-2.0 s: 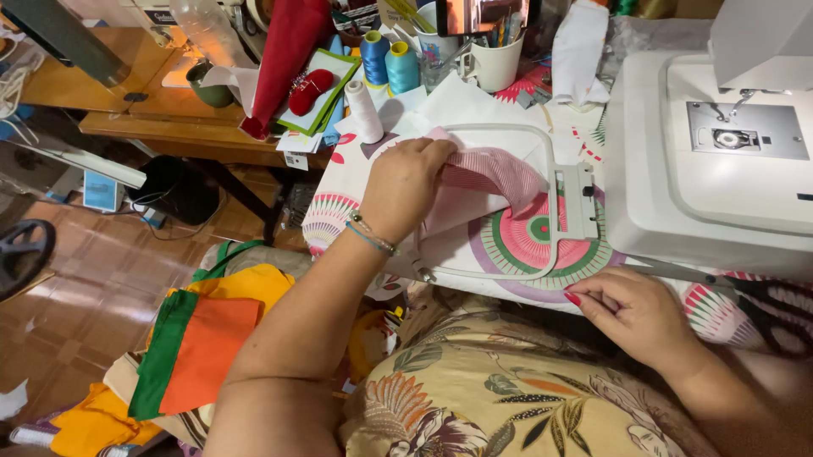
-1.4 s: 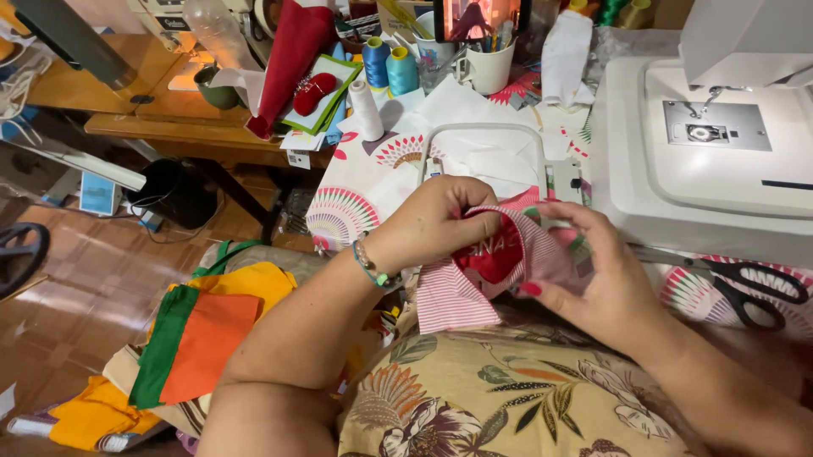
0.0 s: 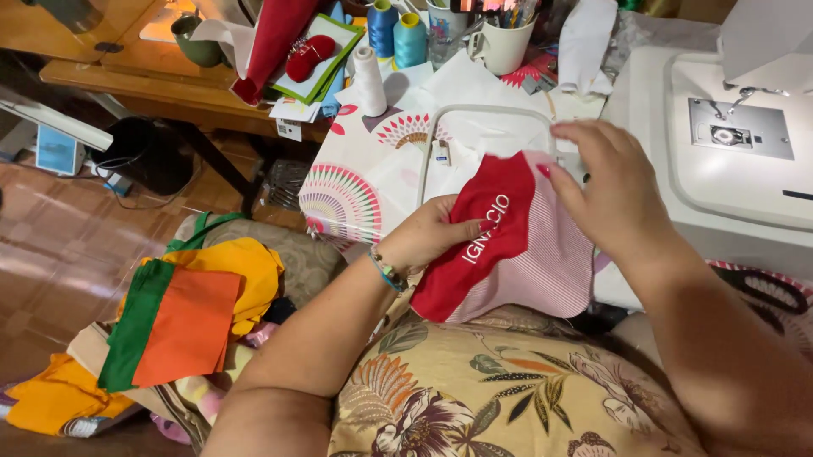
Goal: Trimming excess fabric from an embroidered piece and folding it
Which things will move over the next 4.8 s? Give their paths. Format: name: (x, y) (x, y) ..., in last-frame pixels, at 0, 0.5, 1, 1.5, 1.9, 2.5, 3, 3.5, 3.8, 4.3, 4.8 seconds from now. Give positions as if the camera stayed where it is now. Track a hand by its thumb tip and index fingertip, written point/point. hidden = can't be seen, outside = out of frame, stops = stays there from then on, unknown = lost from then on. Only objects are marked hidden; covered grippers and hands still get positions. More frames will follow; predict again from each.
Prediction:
red and pink-striped fabric embroidered IGNACIO: (506, 241) (508, 240) (513, 240) (508, 239) (510, 241) (510, 252) (511, 262) (511, 266) (512, 267) (514, 268) (517, 273)
large black-handled scissors: (762, 289) (762, 289) (762, 289) (726, 266) (721, 270) (719, 309) (579, 311) (576, 314) (579, 315) stops
left hand: (494, 228)/(491, 222) (484, 219)/(492, 213) (488, 213)/(496, 210) (481, 213)/(489, 210) (483, 211)/(496, 215) (491, 235)/(501, 231) (494, 241)/(504, 239) (495, 246)/(504, 246) (496, 247)/(503, 249) stops
right hand: (552, 167)/(554, 131) (775, 310)/(769, 301) (764, 315)/(758, 293) (759, 318)/(767, 285) (757, 308)/(755, 287) (744, 364)/(740, 313) (608, 374)/(585, 311) (598, 371)/(580, 315) (603, 374)/(581, 315) (604, 373)/(581, 316) (603, 364)/(580, 317)

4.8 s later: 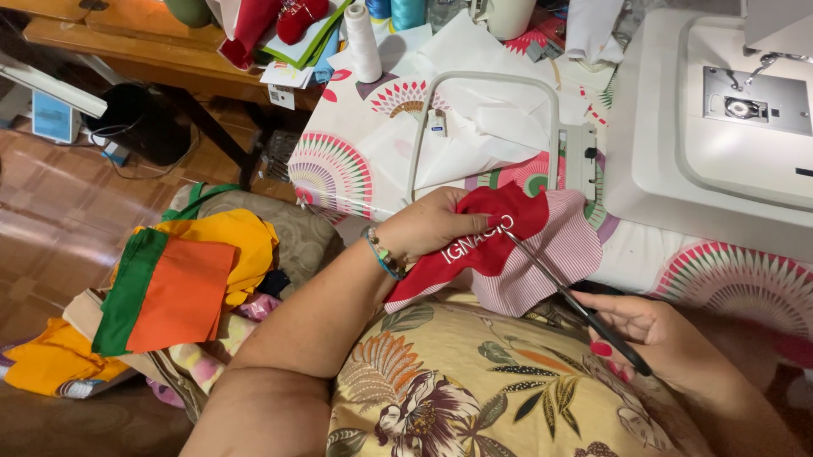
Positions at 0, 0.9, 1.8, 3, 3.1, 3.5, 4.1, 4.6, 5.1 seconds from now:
red and pink-striped fabric embroidered IGNACIO: (508, 248) (510, 252) (511, 241) (518, 245) (518, 244) (518, 246) (522, 229) stops
left hand: (493, 223)/(501, 222) (496, 226)/(503, 226) (495, 207)/(499, 215) (501, 209)/(514, 212) (502, 209)/(514, 213) (502, 204)/(500, 225) (497, 195)/(502, 204) (483, 215)/(474, 226) (487, 213)/(479, 228)
right hand: (592, 343)/(573, 296) (599, 337)/(587, 286) (594, 356)/(579, 303) (584, 351)/(568, 302) (581, 346)/(565, 304) (584, 347)/(572, 302) (579, 348)/(562, 308) (584, 345)/(569, 299) (578, 344)/(562, 305)

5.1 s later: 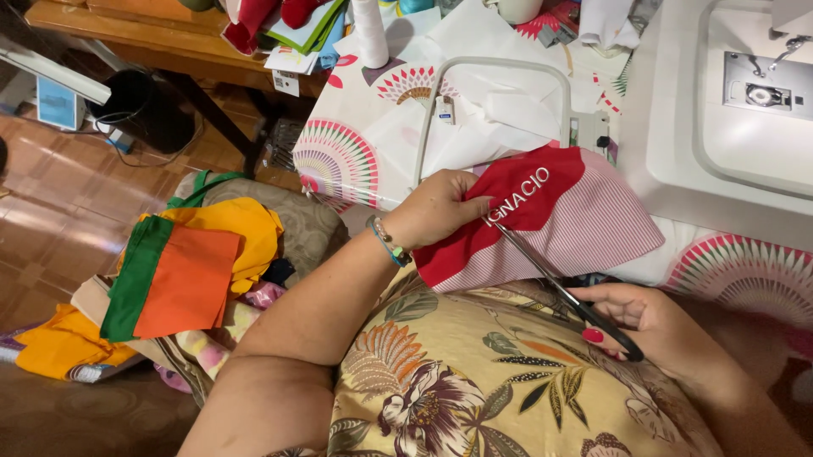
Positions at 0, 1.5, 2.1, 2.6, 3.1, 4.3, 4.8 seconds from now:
left hand: (494, 202)/(485, 217) (502, 213)/(502, 218) (497, 208)/(499, 212) (491, 207)/(495, 209) stops

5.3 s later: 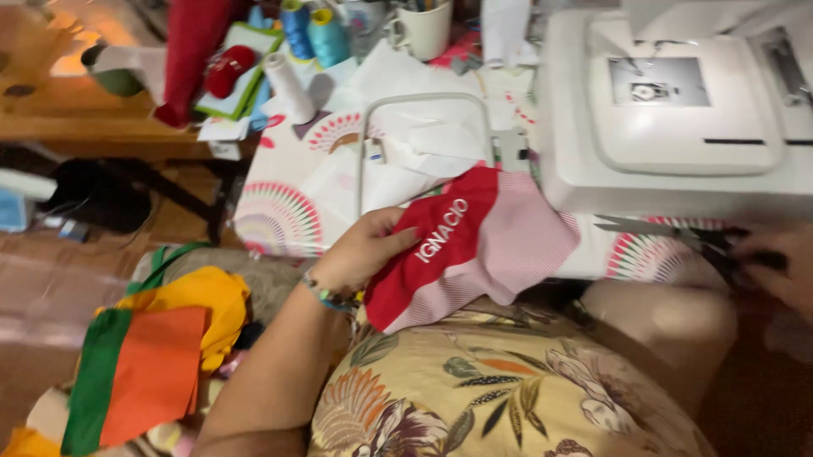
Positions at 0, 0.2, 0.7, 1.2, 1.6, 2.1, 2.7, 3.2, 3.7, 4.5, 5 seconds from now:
red and pink-striped fabric embroidered IGNACIO: (470, 248) (472, 249) (479, 254) (446, 310) (384, 305) (288, 280) (303, 129) (354, 143) (363, 144) (370, 140) (369, 137)
large black-handled scissors: (686, 235) (696, 235) (707, 233) (707, 233) hidden hidden hidden hidden hidden hidden hidden
small white lighter: (375, 152) (375, 152) (375, 152) (375, 152) (375, 152) (364, 148) (391, 133) (414, 135) (407, 145) (396, 139) (397, 142)
left hand: (423, 231)/(424, 239) (415, 236)/(422, 235) (441, 229)/(454, 231) (395, 313)/(408, 323) (329, 303)/(350, 305) (240, 268)/(245, 273) (326, 127)/(334, 128) (344, 130)/(355, 129) (347, 156)/(354, 127) (355, 156)/(357, 110) (356, 157)/(357, 109)
right hand: (745, 264)/(731, 251) (737, 268)/(724, 246) outside (721, 273)/(720, 258) (597, 252)/(590, 237) (357, 156)/(358, 135) (383, 138)/(374, 126) (407, 113)/(398, 107) (399, 108)/(398, 151) (395, 122)/(402, 155) (392, 115)/(405, 155)

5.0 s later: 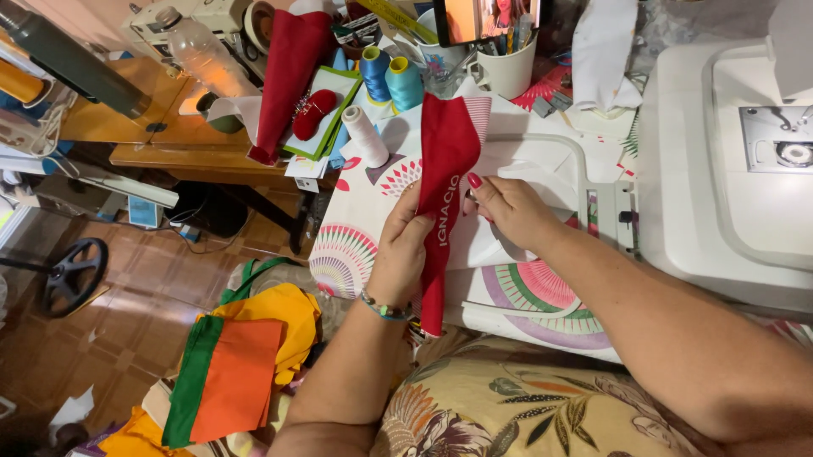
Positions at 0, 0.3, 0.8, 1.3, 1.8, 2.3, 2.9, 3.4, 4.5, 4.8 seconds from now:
red and pink-striped fabric embroidered IGNACIO: (445, 201) (444, 203) (444, 206) (444, 207) (442, 209) (441, 210) (443, 210) (443, 211) (442, 230) (426, 224)
small white lighter: (474, 199) (476, 198) (473, 199) (471, 203) (465, 209) (463, 210) (470, 199) (466, 205) (501, 152) (472, 213)
left hand: (430, 221)/(434, 173) (430, 214)/(436, 173) (425, 209)/(433, 178) (423, 203)/(432, 175) (426, 203)/(434, 176) (426, 204)/(434, 175) (422, 204)/(429, 177) (425, 204)/(433, 177) (438, 222)/(438, 232) (418, 205)/(422, 219)
right hand: (470, 177)/(481, 216) (469, 178)/(478, 209) (470, 180)/(475, 209) (468, 187)/(475, 214) (467, 198)/(475, 218) (462, 196)/(476, 223) (473, 187)/(478, 214) (465, 190)/(472, 219) (492, 149)/(499, 150) (473, 201)/(457, 198)

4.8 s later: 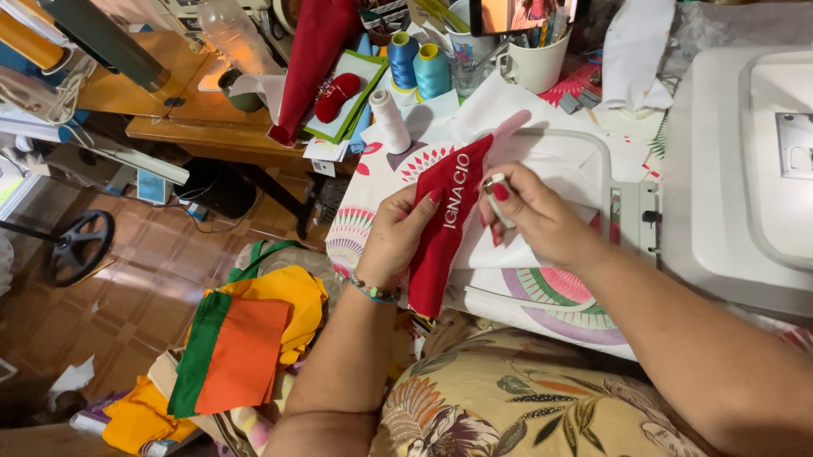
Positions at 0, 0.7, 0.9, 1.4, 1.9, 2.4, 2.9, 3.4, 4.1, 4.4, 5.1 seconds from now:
red and pink-striped fabric embroidered IGNACIO: (448, 209) (451, 208) (452, 209) (454, 211) (455, 210) (441, 210) (440, 248) (452, 330) (522, 348) (518, 371) (548, 315)
small white lighter: (497, 201) (473, 231) (469, 231) (476, 222) (482, 210) (523, 186) (527, 204) (531, 222) stops
left hand: (442, 189)/(445, 204) (447, 185)/(455, 194) (445, 187)/(455, 195) (446, 187)/(457, 193) (444, 188)/(454, 196) (417, 188)/(427, 191) (402, 219)/(413, 224) (468, 289)/(483, 297) (513, 353)/(510, 329) (490, 377)/(483, 352) (440, 244)/(445, 250)
right hand: (499, 188)/(481, 185) (465, 211)/(472, 239) (470, 217)/(480, 239) (475, 201)/(476, 228) (484, 193)/(484, 221) (523, 191)/(529, 177) (541, 149)/(514, 145) (499, 322)/(487, 274) (550, 332)/(554, 315) (588, 375)/(597, 372) (666, 326)/(669, 311)

